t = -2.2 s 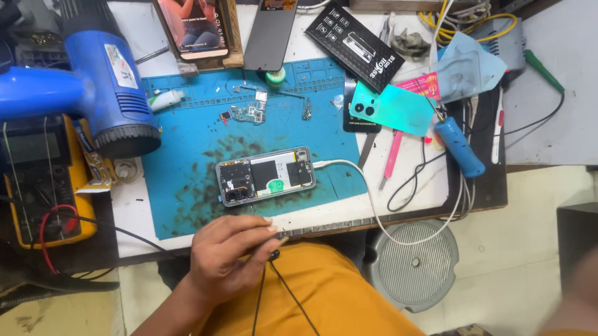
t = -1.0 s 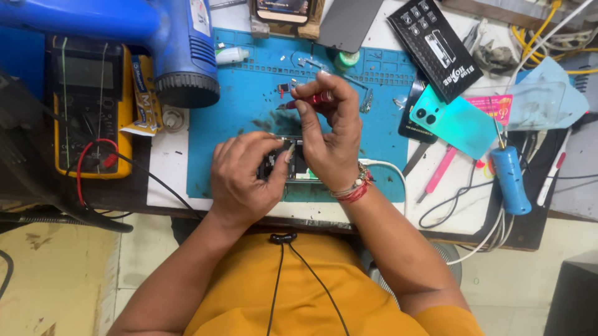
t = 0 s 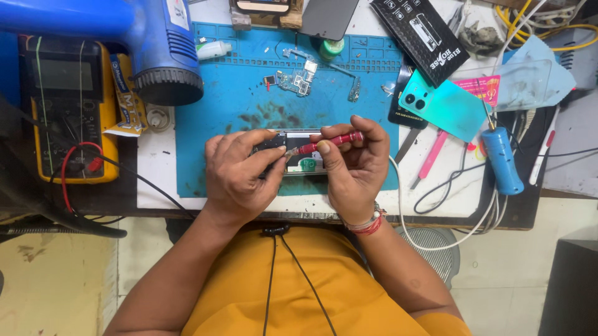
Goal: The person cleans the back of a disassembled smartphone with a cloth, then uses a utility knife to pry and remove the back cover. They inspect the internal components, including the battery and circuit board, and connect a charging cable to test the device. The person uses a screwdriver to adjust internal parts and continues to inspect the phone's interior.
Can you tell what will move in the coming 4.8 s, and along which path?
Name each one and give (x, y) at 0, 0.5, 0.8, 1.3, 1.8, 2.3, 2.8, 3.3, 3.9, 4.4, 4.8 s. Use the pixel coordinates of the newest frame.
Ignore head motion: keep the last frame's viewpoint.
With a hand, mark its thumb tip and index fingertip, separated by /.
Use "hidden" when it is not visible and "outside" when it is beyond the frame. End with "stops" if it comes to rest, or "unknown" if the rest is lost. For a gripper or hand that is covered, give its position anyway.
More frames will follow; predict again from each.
red precision screwdriver: (325, 143) (328, 149) (319, 158) (377, 137) (367, 134) (360, 133) (355, 129) (351, 129) (297, 79) (320, 104) (329, 138)
left hand: (283, 160)/(281, 150) (283, 159)/(280, 148) (288, 162)/(285, 151) (307, 183)/(296, 151) (309, 183)/(298, 152) (307, 183)/(295, 150) (306, 181)/(296, 150) (307, 180)/(298, 150) (309, 179)/(299, 148) (283, 151)/(268, 138) (283, 149)/(281, 139)
right hand: (325, 147)/(353, 119) (324, 156)/(354, 132) (320, 166)/(341, 141) (382, 142)/(404, 119) (371, 139)/(389, 116) (348, 133)/(368, 133) (355, 133)/(373, 128) (348, 128)/(377, 130) (292, 87)/(307, 67) (319, 110)/(338, 90) (335, 146)/(353, 123)

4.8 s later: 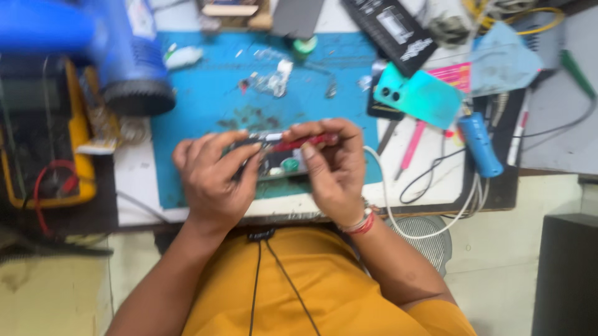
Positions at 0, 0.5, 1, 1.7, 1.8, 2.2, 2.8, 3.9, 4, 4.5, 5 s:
red precision screwdriver: (301, 143) (302, 163) (351, 131) (349, 128) (349, 128) (347, 129) (340, 126) (336, 128) (342, 117) (234, 82) (294, 133)
left hand: (257, 158)/(254, 148) (264, 165)/(262, 156) (289, 186)/(268, 139) (289, 185)/(269, 137) (289, 184)/(269, 136) (289, 184)/(269, 135) (286, 184)/(263, 131) (285, 185)/(263, 130) (284, 186)/(262, 132) (283, 180)/(257, 140) (252, 159)/(239, 147)
right hand: (307, 149)/(321, 125) (292, 168)/(309, 150) (350, 138)/(369, 116) (351, 132)/(367, 110) (350, 133)/(365, 111) (348, 135)/(361, 115) (335, 127)/(360, 128) (334, 121)/(363, 129) (323, 114)/(345, 111) (237, 86)/(242, 64) (302, 134)/(316, 115)

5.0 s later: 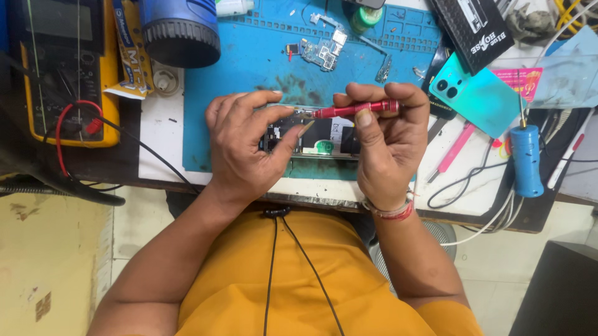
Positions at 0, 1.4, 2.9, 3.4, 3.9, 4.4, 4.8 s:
red precision screwdriver: (353, 110) (403, 160) (394, 157) (397, 161) (401, 144) (339, 60) (319, 60)
left hand: (298, 131)/(288, 114) (327, 163)/(321, 129) (326, 159)/(318, 128) (327, 160)/(319, 128) (325, 163)/(316, 109) (302, 134)/(284, 97) (285, 119)/(273, 99)
right hand: (363, 113)/(385, 94) (406, 164)/(425, 141) (395, 164)/(419, 169) (390, 168)/(414, 169) (387, 140)/(408, 141) (337, 63)/(364, 32) (319, 66)/(343, 38)

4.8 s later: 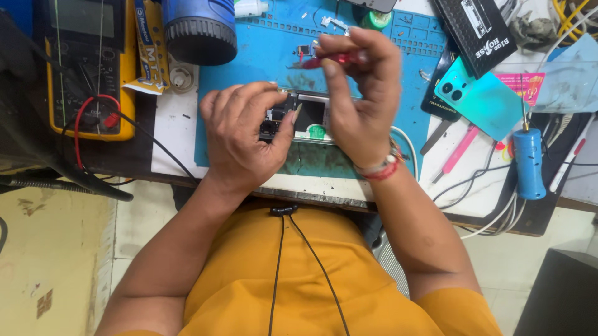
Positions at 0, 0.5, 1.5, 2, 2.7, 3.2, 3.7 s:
red precision screwdriver: (330, 60) (357, 103) (351, 119) (340, 127) (393, 128) (384, 128) (386, 127)
left hand: (293, 117)/(283, 97) (302, 127)/(299, 119) (304, 132)/(301, 123) (308, 138)/(304, 125) (321, 148)/(315, 123) stops
right hand: (329, 66)/(354, 39) (360, 104)/(391, 79) (349, 125)/(380, 103) (342, 134)/(363, 109) (399, 132)/(420, 107) (378, 127)/(393, 118) (380, 129)/(414, 135)

